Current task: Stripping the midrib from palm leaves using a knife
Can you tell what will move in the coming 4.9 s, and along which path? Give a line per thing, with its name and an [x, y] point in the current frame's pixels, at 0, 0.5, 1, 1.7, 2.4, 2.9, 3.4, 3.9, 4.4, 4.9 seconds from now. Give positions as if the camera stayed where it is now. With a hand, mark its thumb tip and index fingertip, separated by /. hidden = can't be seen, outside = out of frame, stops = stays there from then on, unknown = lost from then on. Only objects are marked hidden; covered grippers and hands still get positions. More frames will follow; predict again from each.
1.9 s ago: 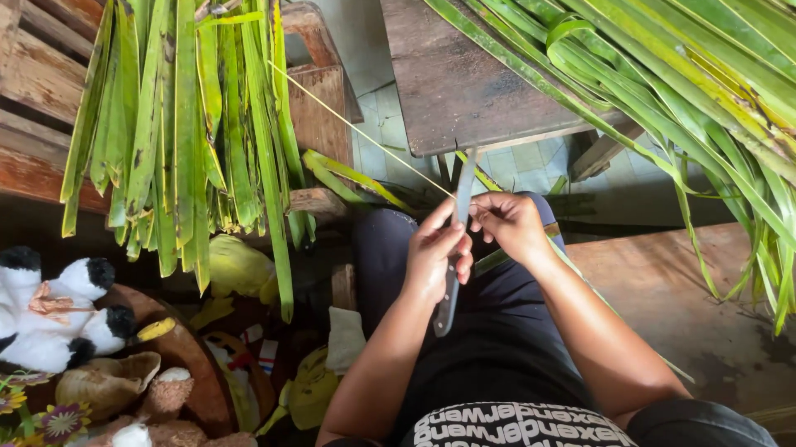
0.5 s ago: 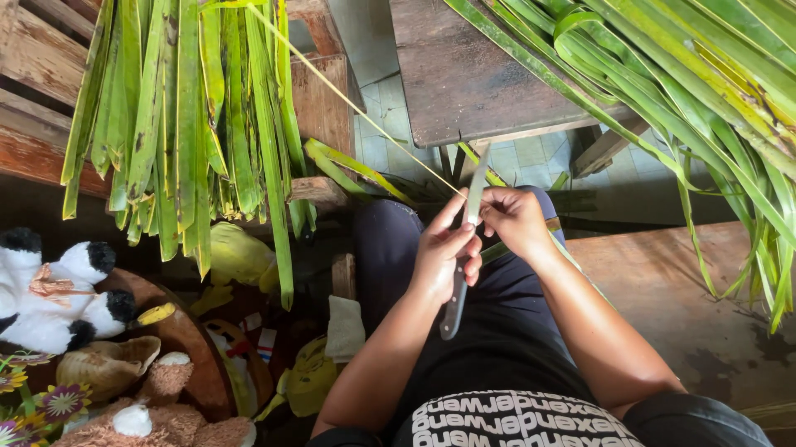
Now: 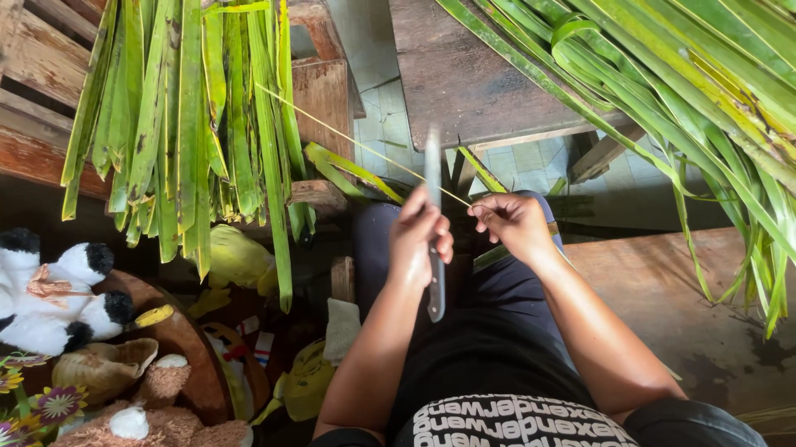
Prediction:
knife with dark handle: [434, 223] [460, 243] [437, 224] [423, 226] [459, 238] [430, 223] [457, 234] [461, 237] [430, 231] [455, 233]
thin pale palm midrib: [479, 210] [487, 213] [492, 217] [511, 227] [463, 199] [472, 201] [468, 196] [461, 195] [470, 200] [445, 185]
left hand: [432, 209]/[422, 184] [463, 225]/[457, 193] [437, 209]/[426, 182] [416, 205]/[397, 177] [461, 225]/[452, 190] [428, 208]/[411, 177] [460, 220]/[449, 185] [462, 224]/[455, 192] [425, 206]/[408, 176] [455, 216]/[445, 187]

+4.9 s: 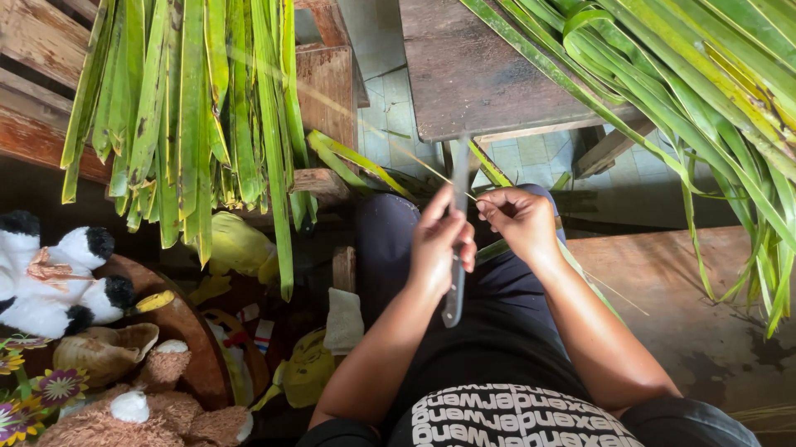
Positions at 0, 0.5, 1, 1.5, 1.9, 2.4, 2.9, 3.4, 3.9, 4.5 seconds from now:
knife with dark handle: [458, 231] [470, 237] [450, 220] [469, 235] [474, 235] [466, 232] [452, 217] [450, 216] [461, 221] [441, 213]
thin pale palm midrib: [448, 181] [430, 165] [442, 175] [453, 178] [476, 191] [479, 194] [493, 209] [509, 219] [530, 237] [547, 256]
left hand: [458, 213]/[448, 183] [474, 222]/[466, 188] [449, 208]/[438, 178] [473, 219]/[463, 185] [479, 222]/[469, 186] [470, 213]/[461, 179] [453, 206]/[441, 175] [451, 205]/[438, 174] [463, 212]/[452, 180] [439, 202]/[427, 174]

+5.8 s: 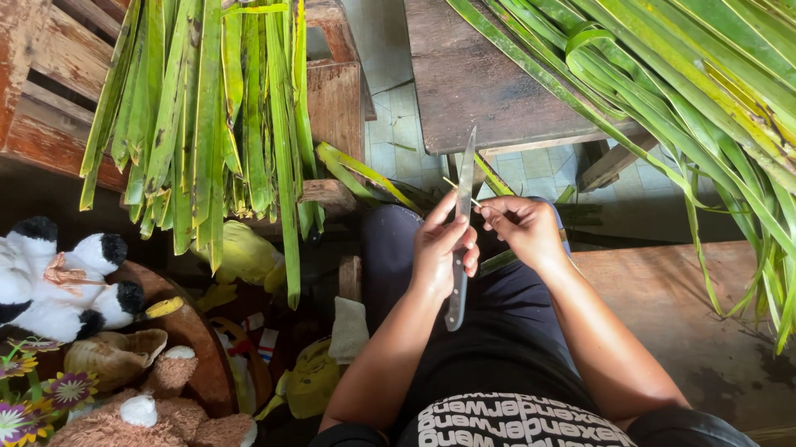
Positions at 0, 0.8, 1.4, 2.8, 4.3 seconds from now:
knife with dark handle: [461, 228] [449, 228] [446, 230] [532, 214] [629, 398]
thin pale palm midrib: [609, 310] [635, 311] [631, 306] outside outside
left hand: [463, 218]/[452, 188] [450, 215]/[427, 179] [446, 219]/[424, 183] [543, 223]/[544, 207] [649, 412]/[644, 402]
right hand: [486, 216]/[480, 210] [493, 222]/[487, 216] [492, 221]/[487, 215] [582, 242]/[572, 230] [605, 419]/[605, 423]

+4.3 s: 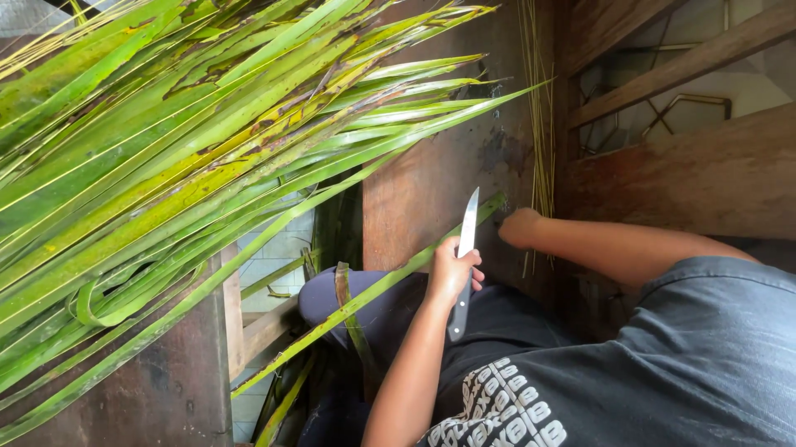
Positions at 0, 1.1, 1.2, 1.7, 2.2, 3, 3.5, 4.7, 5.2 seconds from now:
knife with dark handle: [465, 263] [243, 441] outside outside outside outside outside outside outside
left hand: [475, 252]/[471, 247] [250, 437]/[255, 431] outside outside outside outside outside outside outside
right hand: [508, 241]/[512, 242] outside outside outside outside outside outside outside outside

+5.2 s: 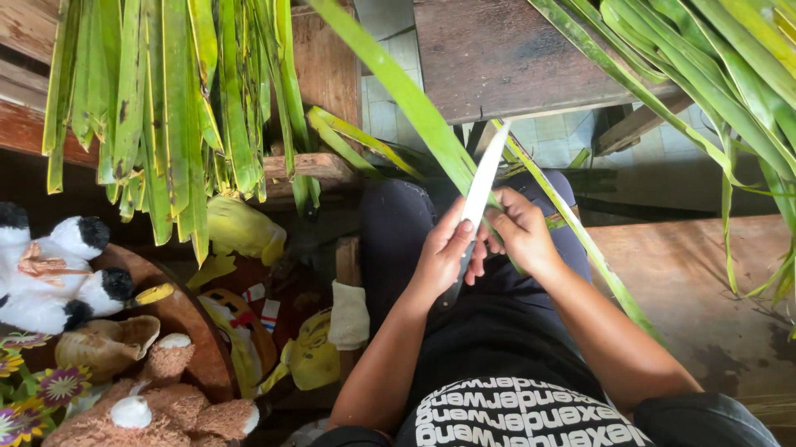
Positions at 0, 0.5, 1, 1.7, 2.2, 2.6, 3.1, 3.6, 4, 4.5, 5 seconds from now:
knife with dark handle: [471, 220] [471, 223] [470, 230] [476, 235] [463, 210] [451, 200] [456, 207] [457, 202] [460, 208] [463, 206] [456, 196]
left hand: [469, 223]/[470, 185] [469, 229]/[467, 194] [466, 231]/[466, 196] [470, 239]/[476, 203] [456, 213]/[463, 179] [445, 201]/[452, 173] [450, 210]/[459, 180] [455, 209]/[457, 176] [460, 209]/[457, 170] [464, 206]/[461, 169] [454, 197]/[450, 163]
right hand: [492, 211]/[482, 211] [490, 208]/[482, 203] [480, 208]/[478, 215] [488, 222]/[484, 220] [474, 189]/[470, 191] [471, 176]/[459, 183] [478, 183]/[474, 201] [485, 186]/[476, 204] [480, 180]/[475, 189] [484, 183]/[483, 186] [482, 186]/[477, 193]

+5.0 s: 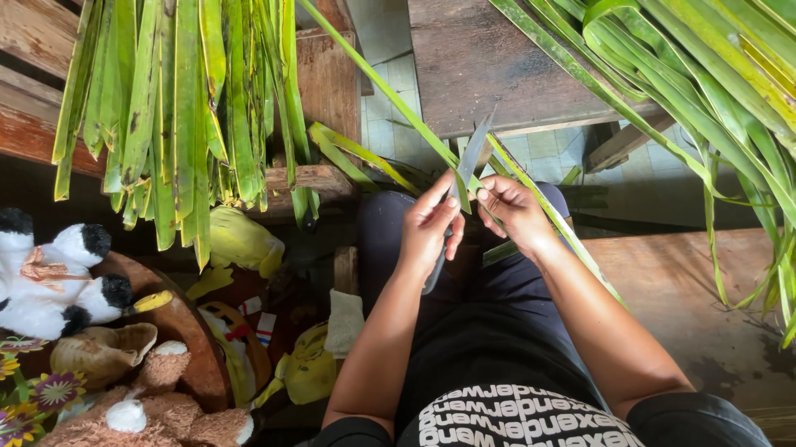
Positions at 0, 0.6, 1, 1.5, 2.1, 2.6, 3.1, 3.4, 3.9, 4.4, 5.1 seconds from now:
long green palm leaf: [379, 83] [399, 89] [396, 95] [410, 103] [403, 102] [414, 112] [411, 123] [427, 131] [440, 138] [442, 149] [443, 158]
right hand: [480, 191]/[476, 198] [474, 188]/[470, 190] [478, 193]/[474, 194] [474, 185]/[468, 183] [476, 189]/[471, 188] [474, 192]/[471, 190] [476, 197]/[473, 196] [475, 195]/[472, 194] [474, 190]/[472, 187] [474, 195]/[472, 191] [476, 198]/[473, 196]

